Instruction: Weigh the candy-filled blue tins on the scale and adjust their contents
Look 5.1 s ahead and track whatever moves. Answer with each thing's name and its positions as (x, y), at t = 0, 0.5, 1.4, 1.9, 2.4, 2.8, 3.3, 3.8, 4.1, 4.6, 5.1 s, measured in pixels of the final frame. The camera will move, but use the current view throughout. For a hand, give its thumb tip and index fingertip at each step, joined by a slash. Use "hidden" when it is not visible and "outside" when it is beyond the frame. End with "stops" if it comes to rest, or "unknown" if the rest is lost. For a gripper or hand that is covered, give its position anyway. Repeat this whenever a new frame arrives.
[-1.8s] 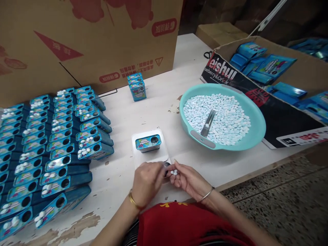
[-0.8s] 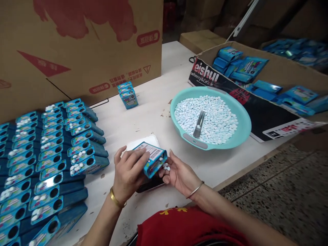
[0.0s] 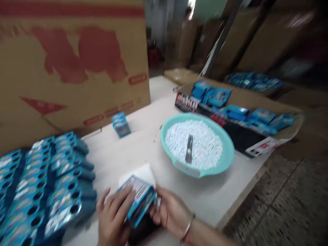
blue candy tin: (137, 200) (137, 196) (136, 190) (136, 190) (123, 136) (126, 136) stops
blue candy tin: (69, 215) (69, 215) (69, 215) (69, 215) (69, 215) (88, 209) (110, 202) (141, 189) stops
handful of white candies: (158, 202) (164, 208) (175, 221) (160, 217) (174, 212) (170, 227) outside (184, 231) (185, 224) (175, 212) (178, 209)
left hand: (128, 211)/(135, 194) (142, 153)/(137, 133) (105, 222)/(107, 216) (132, 207)/(122, 187) (123, 138)/(121, 132) (92, 194)/(82, 190) (112, 215)/(108, 219) (147, 201)/(141, 189) (101, 218)/(98, 208) (108, 224)/(108, 213) (118, 219)/(120, 211)
right hand: (155, 183)/(148, 194) (163, 150)/(157, 148) (168, 210)/(166, 211) (150, 202)/(155, 213) (165, 196)/(168, 209) (161, 216)/(163, 226) (168, 238)/(170, 245) (181, 225)/(177, 225) (178, 225)/(176, 221) (166, 214)/(166, 211) (143, 191)/(137, 189)

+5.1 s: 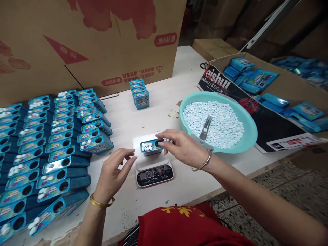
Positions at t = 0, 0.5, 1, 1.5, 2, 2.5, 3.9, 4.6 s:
blue candy tin: (152, 147) (152, 147) (152, 147) (152, 147) (152, 147) (152, 147) (157, 144) (144, 109)
handful of white candies: (187, 165) (188, 165) (190, 164) (179, 166) (167, 167) (187, 165) (170, 162) (176, 163)
left hand: (135, 158)/(136, 154) (134, 157)/(135, 154) (132, 157)/(133, 150) (152, 152)/(155, 142) (158, 147)/(158, 149) (131, 140)/(133, 136) (156, 154)/(161, 138) (144, 112)/(144, 104)
right hand: (160, 143)/(154, 141) (159, 139)/(154, 137) (186, 159)/(185, 156) (174, 157)/(170, 161) (165, 152)/(159, 162) (186, 154)/(179, 157) (166, 150)/(162, 139) (173, 150)/(166, 147)

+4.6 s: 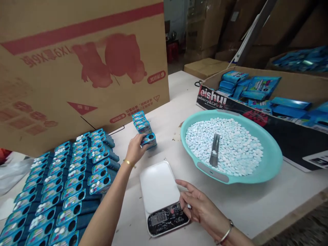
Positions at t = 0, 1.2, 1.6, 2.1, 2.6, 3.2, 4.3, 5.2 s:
blue candy tin: (102, 183) (161, 186) stops
handful of white candies: (189, 205) hidden hidden (196, 218) (182, 215) (166, 211) (203, 213) (201, 202)
left hand: (148, 144)/(148, 137) (162, 189)/(160, 190) (150, 189)/(146, 178) (132, 200)/(131, 191) (147, 199)/(146, 187) (153, 194)/(154, 194) (141, 191)/(140, 182) (141, 193)/(142, 187)
right hand: (181, 190)/(175, 182) (197, 233)/(194, 225) (203, 222)/(199, 218) (194, 211)/(192, 213) (181, 201)/(179, 201) (161, 198)/(157, 206) (196, 202)/(193, 199) (161, 175)/(154, 168)

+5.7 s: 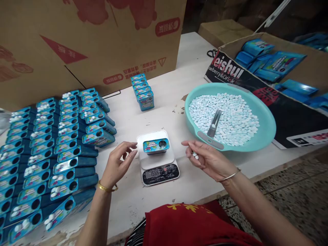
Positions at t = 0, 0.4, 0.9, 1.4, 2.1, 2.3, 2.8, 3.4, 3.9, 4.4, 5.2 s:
blue candy tin: (156, 146) (156, 146) (147, 105) stops
blue candy tin: (98, 137) (98, 137) (98, 137) (94, 140) (161, 149) (153, 159) (153, 159) (153, 159) (156, 165) (150, 163) (148, 161)
handful of white candies: (195, 156) (197, 166) (193, 166) (187, 174) (199, 183) (197, 184) (191, 187) (184, 190) (171, 173) (176, 171) hidden
white digital scale: (157, 158) (157, 158) (157, 158) (157, 158) (157, 158) (157, 158) (157, 166) (154, 172) stops
left hand: (135, 151)/(138, 147) (149, 158)/(147, 134) (146, 108)/(144, 101) (105, 141)/(99, 139) (165, 147)/(163, 143) (139, 146)/(137, 139) (140, 178)/(146, 170) (144, 183)/(129, 162) (147, 173)/(159, 164) (147, 168)/(146, 158) (118, 172)/(122, 161)
right hand: (189, 143)/(183, 143) (193, 155)/(187, 155) (189, 155)/(182, 156) (183, 163)/(177, 163) (193, 172)/(186, 169) (184, 165)/(180, 164) (174, 172)/(174, 174) (176, 178)/(173, 180) (169, 161)/(167, 168) (173, 160)/(168, 162) (166, 147)/(167, 147)

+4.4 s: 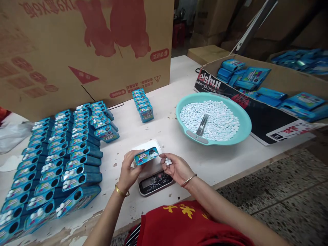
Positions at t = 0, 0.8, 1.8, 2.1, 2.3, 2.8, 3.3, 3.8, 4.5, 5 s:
blue candy tin: (147, 156) (145, 154) (145, 154) (145, 154) (145, 154) (145, 154) (144, 152) (146, 116) stops
blue candy tin: (107, 133) (107, 133) (107, 133) (107, 133) (107, 133) (107, 133) (107, 133) (107, 133) (128, 138) (147, 153)
handful of white candies: (168, 162) hidden hidden hidden hidden hidden hidden hidden (179, 161) (183, 169)
left hand: (144, 161)/(144, 152) (121, 163)/(124, 156) (125, 164)/(126, 160) (125, 164)/(127, 161) (126, 163)/(128, 160) (130, 164)/(131, 161) (145, 159)/(139, 145) (145, 120)/(142, 112) (131, 140)/(128, 142) (149, 151)/(144, 146)
right hand: (165, 152)/(162, 156) (162, 147)/(163, 147) (144, 147)/(143, 143) (166, 140)/(166, 144) (168, 153)/(165, 148) (158, 163)/(150, 149) (157, 151)/(155, 140) (172, 150)/(169, 150) (177, 158)/(176, 156) (181, 166)/(180, 163)

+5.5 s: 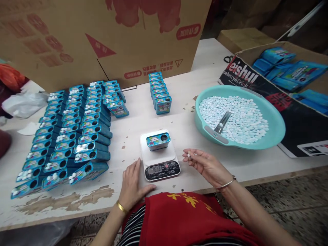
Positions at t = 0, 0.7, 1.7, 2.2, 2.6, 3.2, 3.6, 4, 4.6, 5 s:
handful of white candies: (189, 157) (177, 147) (172, 147) (185, 152) (188, 165) (190, 167) (191, 169) (178, 158) (179, 154) (185, 158)
left hand: (153, 184)/(141, 158) (157, 152)/(146, 130) (152, 143)/(162, 137) (159, 142)/(155, 131) (182, 170)/(186, 164) (195, 179)/(193, 182) (191, 177)/(193, 177) (159, 144)/(153, 126) (155, 148)/(164, 140) (159, 143)/(154, 133)
right hand: (188, 153)/(185, 152) (176, 135)/(173, 143) (170, 136)/(168, 140) (183, 145)/(180, 145) (186, 157)/(180, 153) (190, 167)/(185, 164) (186, 162)/(183, 159) (179, 150)/(173, 148) (179, 146)/(176, 142) (185, 151)/(181, 147)

